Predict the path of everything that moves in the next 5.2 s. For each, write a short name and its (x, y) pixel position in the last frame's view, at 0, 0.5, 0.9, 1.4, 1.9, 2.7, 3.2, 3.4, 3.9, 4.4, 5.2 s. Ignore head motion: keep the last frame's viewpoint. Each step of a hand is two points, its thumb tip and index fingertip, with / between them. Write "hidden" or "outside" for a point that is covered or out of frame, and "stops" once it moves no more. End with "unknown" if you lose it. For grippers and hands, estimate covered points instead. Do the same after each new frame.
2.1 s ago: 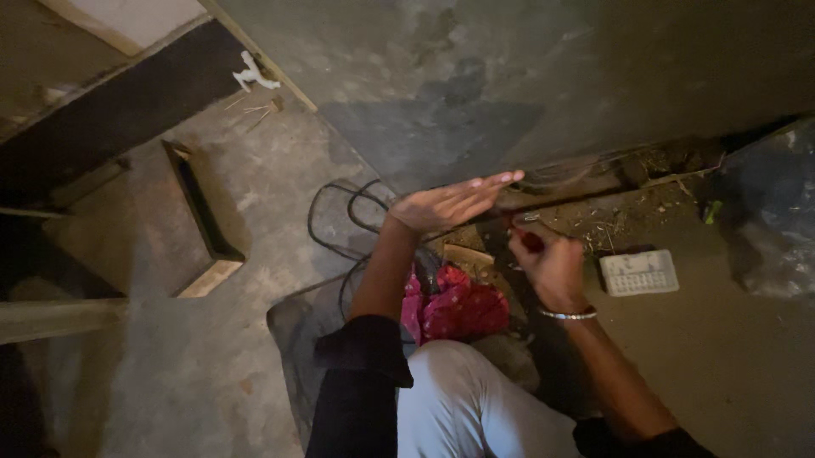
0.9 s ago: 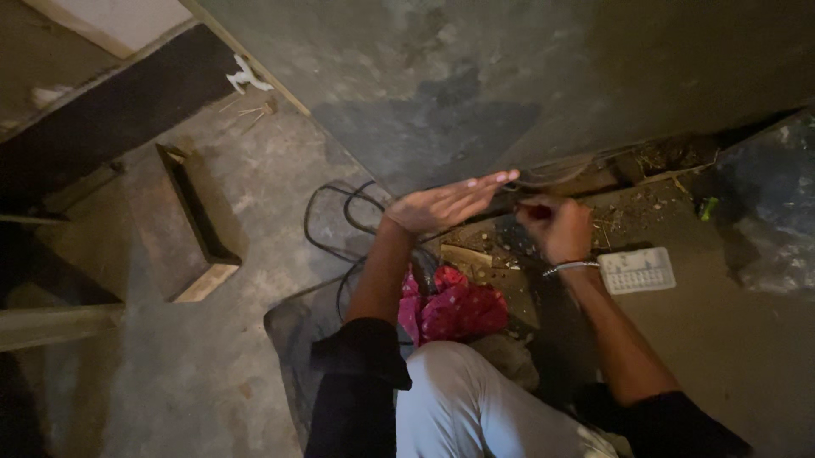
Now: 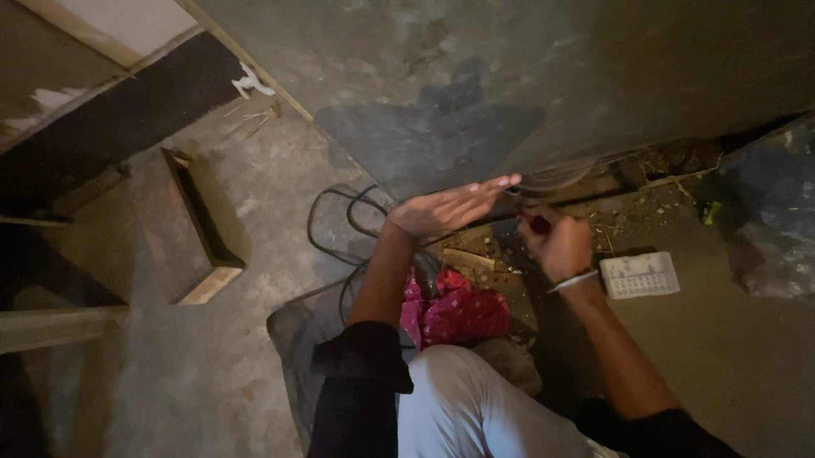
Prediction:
right hand: (525, 227)/(534, 220) (517, 232)/(522, 220) (528, 218)/(533, 205) (519, 226)/(525, 213) (515, 229)/(519, 216) (518, 219)/(527, 213) (523, 213)/(532, 207) (520, 226)/(527, 218) (527, 211)/(533, 203) (519, 229)/(526, 217) (526, 222)/(532, 215)

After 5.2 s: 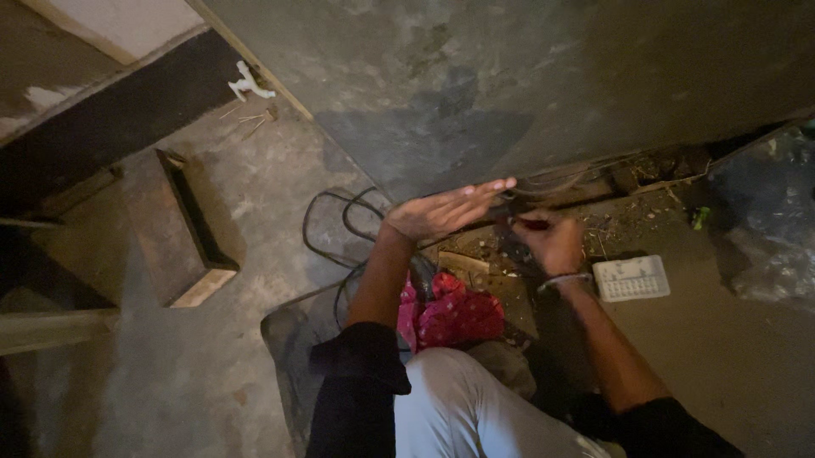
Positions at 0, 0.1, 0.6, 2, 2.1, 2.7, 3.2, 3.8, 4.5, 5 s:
red-handled screwdriver: (525, 223) (536, 219) (534, 217) (525, 222) (519, 230) (507, 228) (502, 231) (497, 235) (481, 233) (490, 227)
left hand: (487, 211)/(510, 185) (486, 205)/(507, 179) (486, 207)/(507, 180) (484, 203)/(503, 178) (486, 204)/(506, 179) (487, 207)/(510, 182) (481, 235)/(495, 210) (435, 266)/(419, 232) (453, 268)/(427, 222) (440, 267)/(431, 221)
right hand: (521, 225)/(526, 219) (526, 216)/(532, 210) (526, 214)/(532, 206) (521, 214)/(529, 208) (510, 224)/(519, 218) (497, 244)/(501, 218) (483, 258)/(487, 258) (506, 262)/(506, 245) (475, 226)/(484, 222) (482, 231)/(488, 220)

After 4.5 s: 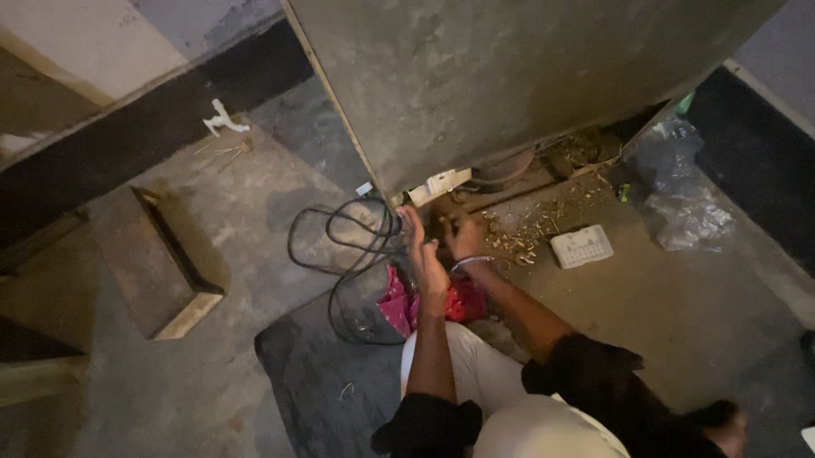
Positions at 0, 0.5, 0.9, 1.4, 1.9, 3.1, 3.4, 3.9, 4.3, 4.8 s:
red-handled screwdriver: (450, 223) (456, 215) (485, 243) (538, 234) (530, 225) (522, 207) (519, 206) (516, 204) (521, 205) (523, 207)
left hand: (432, 240)/(406, 206) (423, 238)/(410, 204) (424, 243)/(413, 208) (438, 247)/(413, 213) (438, 232)/(404, 214) (447, 223)/(392, 209) (454, 217)/(389, 212) (457, 222)/(388, 210) stops
right hand: (443, 216)/(450, 214) (451, 218)/(454, 210) (488, 251)/(492, 236) (546, 234)/(545, 230) (542, 241)/(542, 223) (524, 232)/(536, 214) (522, 227)/(534, 202) (509, 213)/(521, 205) (521, 218)/(541, 203) (524, 222)/(532, 215)

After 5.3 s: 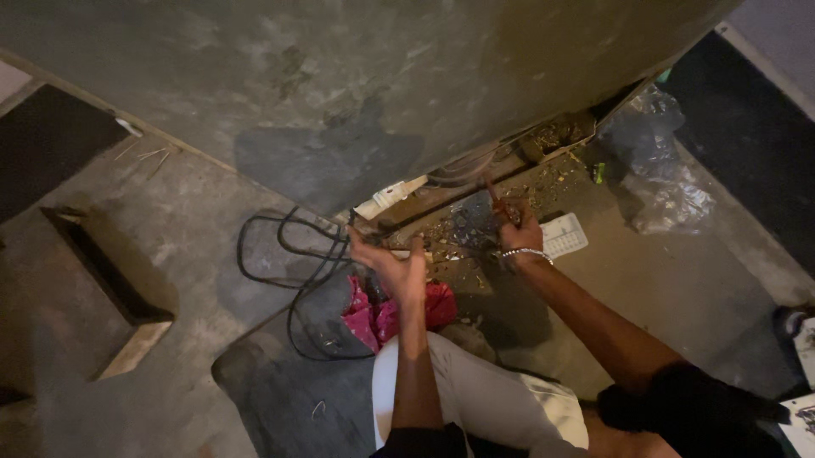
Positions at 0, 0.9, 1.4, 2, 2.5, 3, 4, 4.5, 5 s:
red-handled screwdriver: (498, 206) (480, 226) (473, 222) (465, 230) (471, 223) (472, 231) (473, 222) (478, 222) (495, 207)
right hand: (498, 212)/(502, 204) (483, 235)/(492, 227) (482, 244)/(482, 236) (476, 249)/(473, 227) (481, 255)/(478, 226) (481, 257)/(474, 232) (484, 253)/(489, 236) (491, 254)/(503, 244) (502, 225)/(506, 219)

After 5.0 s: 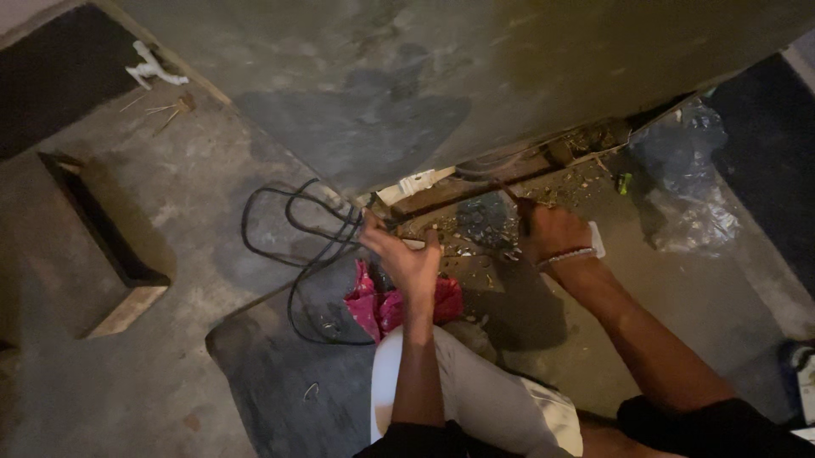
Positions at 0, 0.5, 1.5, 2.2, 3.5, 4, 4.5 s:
red-handled screwdriver: (520, 204) (483, 213) (507, 194) (524, 196) (442, 230) (455, 223) (452, 229)
left hand: (432, 230)/(368, 211) (430, 227)/(370, 210) (431, 244)/(377, 215) (431, 237)/(375, 211) (407, 224)/(374, 215) (408, 220)/(369, 209) (400, 227)/(371, 214)
right hand: (525, 223)/(529, 216) (491, 247)/(489, 223) (538, 210)/(544, 210) (540, 200)/(546, 202) (449, 259)/(463, 234) (449, 228)/(466, 205) (449, 239)/(450, 239)

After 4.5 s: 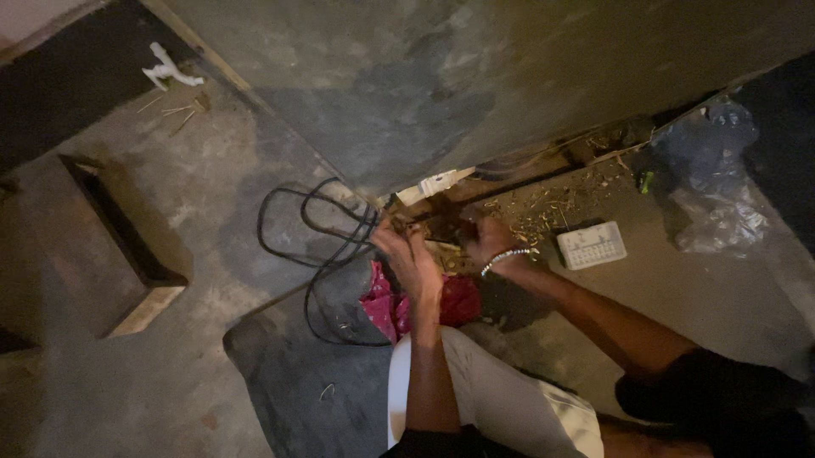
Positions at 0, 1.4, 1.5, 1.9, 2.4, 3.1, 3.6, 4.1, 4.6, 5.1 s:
red-handled screwdriver: (466, 229) (463, 229) (474, 235) (463, 225) (462, 220) (474, 224) (476, 216) stops
right hand: (463, 239)/(464, 239) (461, 232)/(453, 218) (476, 245)/(465, 230) (465, 238)/(456, 215) (463, 228)/(462, 216) (471, 229)/(466, 214) (483, 229)/(478, 206) (479, 216)/(475, 201) (477, 219)/(475, 207) (479, 221)/(477, 214)

